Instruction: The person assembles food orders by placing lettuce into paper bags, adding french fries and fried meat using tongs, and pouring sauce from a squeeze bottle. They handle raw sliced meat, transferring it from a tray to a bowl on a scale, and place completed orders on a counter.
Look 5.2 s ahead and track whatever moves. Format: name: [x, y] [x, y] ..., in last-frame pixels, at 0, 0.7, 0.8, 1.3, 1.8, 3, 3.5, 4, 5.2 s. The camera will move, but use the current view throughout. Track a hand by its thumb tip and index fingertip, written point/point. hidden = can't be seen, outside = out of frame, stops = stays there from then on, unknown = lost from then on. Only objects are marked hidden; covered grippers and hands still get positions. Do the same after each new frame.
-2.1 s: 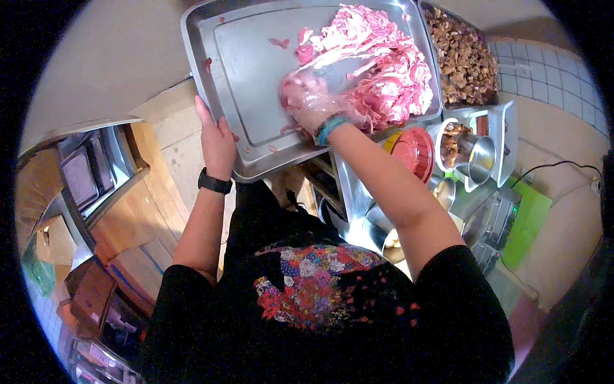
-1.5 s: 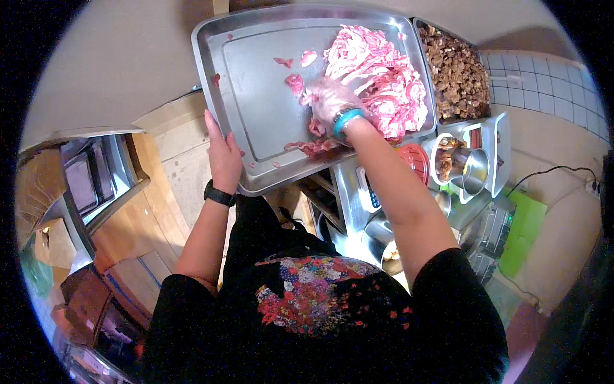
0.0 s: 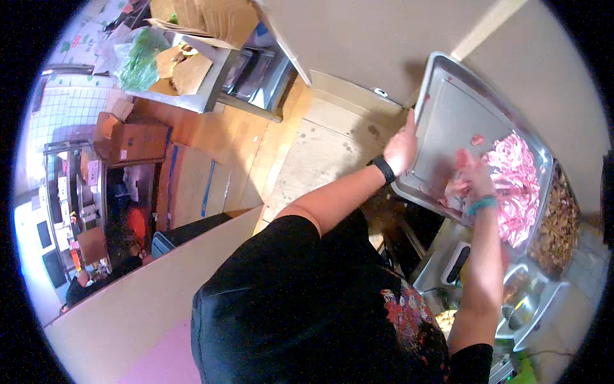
pile of raw sliced meat: [514, 187] [514, 187] [514, 187] [514, 187] [504, 182] [501, 183] [502, 185] [519, 182] [500, 158]
handful of raw sliced meat: [461, 175] [524, 278] [502, 270] [484, 262] stops
left hand: [410, 139]/[407, 120] [403, 130]/[397, 101] [404, 128]/[399, 100] [401, 131]/[397, 102] [402, 131]/[397, 102] [401, 134]/[397, 105] [402, 135]/[396, 104] [400, 136]/[395, 105] [507, 161]/[504, 167]
right hand: [461, 167]/[458, 163] [543, 269]/[539, 261] [511, 265]/[514, 255] [509, 214]/[522, 202] [538, 195]/[537, 193] [527, 177]/[534, 174] [532, 182]/[535, 179] [553, 185]/[551, 176] [523, 170]/[520, 176]

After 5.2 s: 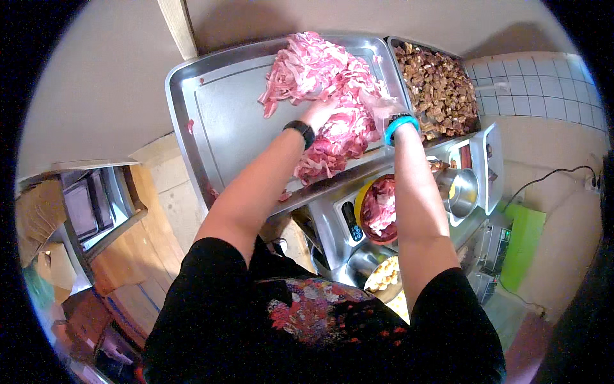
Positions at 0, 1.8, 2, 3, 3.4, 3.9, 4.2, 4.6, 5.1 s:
handful of raw sliced meat: hidden [385, 69] [401, 80] [455, 174] [425, 204] [426, 209] [437, 222] [398, 211] [431, 218]
left hand: [336, 96]/[339, 102] [245, 179]/[248, 160] [251, 183]/[255, 164] [270, 206]/[274, 191] [319, 218]/[328, 204] [306, 215]/[311, 201] [299, 212]/[304, 198] [295, 214]/[300, 201] [289, 215]/[293, 202]
right hand: [359, 91]/[364, 95] [406, 71]/[410, 60] [417, 76]/[416, 62] [473, 166]/[462, 164] [427, 204]/[424, 190] [446, 211]/[444, 200] [460, 222]/[458, 208] [417, 208]/[418, 200] [446, 217]/[445, 205]

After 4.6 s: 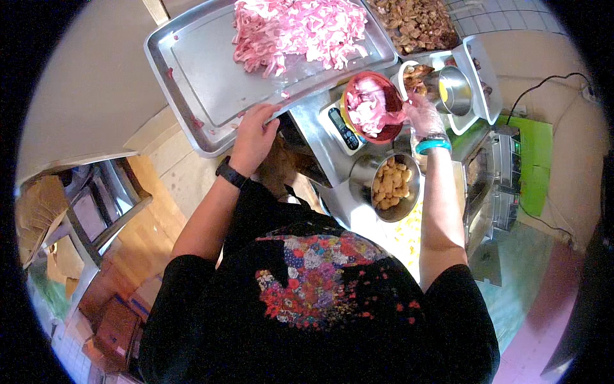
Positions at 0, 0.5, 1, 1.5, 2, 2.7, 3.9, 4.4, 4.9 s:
handful of raw sliced meat: [389, 111] [420, 99] [419, 96] [410, 100] [400, 100] [419, 84] hidden hidden hidden
left hand: [276, 121]/[278, 108] [270, 124]/[272, 110] [264, 125]/[268, 111] [263, 125]/[267, 111] [264, 121]/[269, 108] [262, 110]/[265, 103] [312, 84]/[315, 73] [395, 237]/[400, 230] [451, 216]/[444, 208]
right hand: [407, 103]/[406, 96] [436, 92]/[431, 83] [422, 96]/[421, 84] [421, 99]/[416, 90] [408, 104]/[404, 91] [424, 91]/[423, 89] [438, 156]/[436, 138] [454, 211]/[452, 184] [469, 275]/[474, 272]

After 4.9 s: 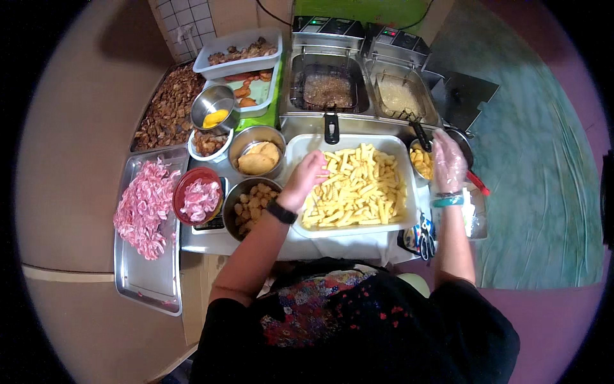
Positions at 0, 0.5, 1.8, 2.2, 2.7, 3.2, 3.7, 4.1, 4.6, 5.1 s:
metal tongs with red handle: [466, 171] [456, 163] [377, 89] [375, 75] [366, 92] [370, 73] [375, 64] [372, 82] [368, 80] [361, 90]
left hand: [319, 156]/[321, 155] [331, 120]/[337, 124] [330, 148]/[334, 151] stops
right hand: [435, 144]/[436, 134] [462, 174]/[469, 176] [402, 95]/[401, 87] [404, 78]/[401, 74] [397, 90]/[395, 82] [401, 85]/[397, 77] [405, 74]/[403, 68] [397, 89]/[393, 83] [392, 89]/[391, 82] [385, 102]/[380, 91]

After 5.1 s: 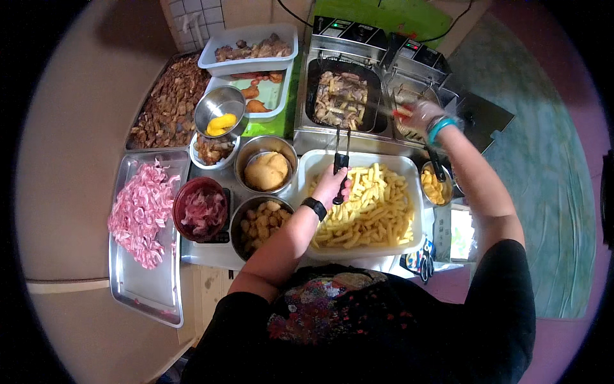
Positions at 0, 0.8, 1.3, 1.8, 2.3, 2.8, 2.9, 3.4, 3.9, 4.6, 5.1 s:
metal tongs with red handle: [379, 108] [373, 104] [373, 118] [354, 108] [370, 107] [388, 123] [388, 119] [394, 132] [399, 139] [453, 140] [459, 139]
left hand: [344, 168]/[348, 171] [348, 160]/[352, 162] [346, 151]/[352, 160] [325, 343]/[350, 349] outside [243, 328]/[278, 313] [245, 313]/[277, 296] [262, 287]/[287, 268] [285, 276]/[305, 258] [427, 161]/[417, 169] [415, 169]/[417, 174]
right hand: [403, 124]/[399, 111] [399, 121]/[401, 110] [400, 127]/[396, 114] [371, 123]/[374, 113] [398, 114]/[400, 107] [411, 139]/[413, 126] [414, 142]/[415, 127] [417, 153]/[418, 139] [418, 160]/[420, 151] [459, 170]/[463, 163] [466, 166]/[469, 159]

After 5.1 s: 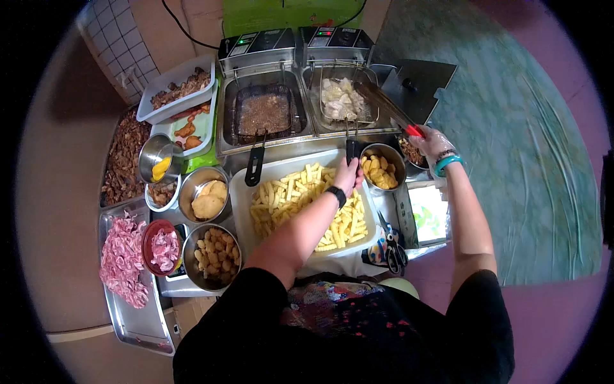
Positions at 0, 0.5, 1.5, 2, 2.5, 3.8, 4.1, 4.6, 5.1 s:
metal tongs with red handle: [391, 111] [382, 91] [388, 104] [392, 129] [400, 139] [423, 171] stops
handful of french fries: hidden hidden hidden hidden hidden hidden [348, 215] [350, 210] [361, 202]
left hand: [355, 157]/[359, 162] [352, 169]/[355, 173] [356, 158]/[361, 162] [352, 166]/[360, 174] [300, 226]/[316, 228] [251, 244]/[266, 245] [260, 246]/[272, 246] [260, 246]/[270, 246] [255, 245]/[266, 244]
right hand: [411, 138]/[415, 130] [406, 110]/[408, 104] [415, 124]/[415, 110] [414, 150]/[418, 138] [420, 162]/[426, 148] [341, 233]/[334, 202] [343, 229]/[335, 209] [346, 211]/[348, 199] [366, 197]/[363, 183]

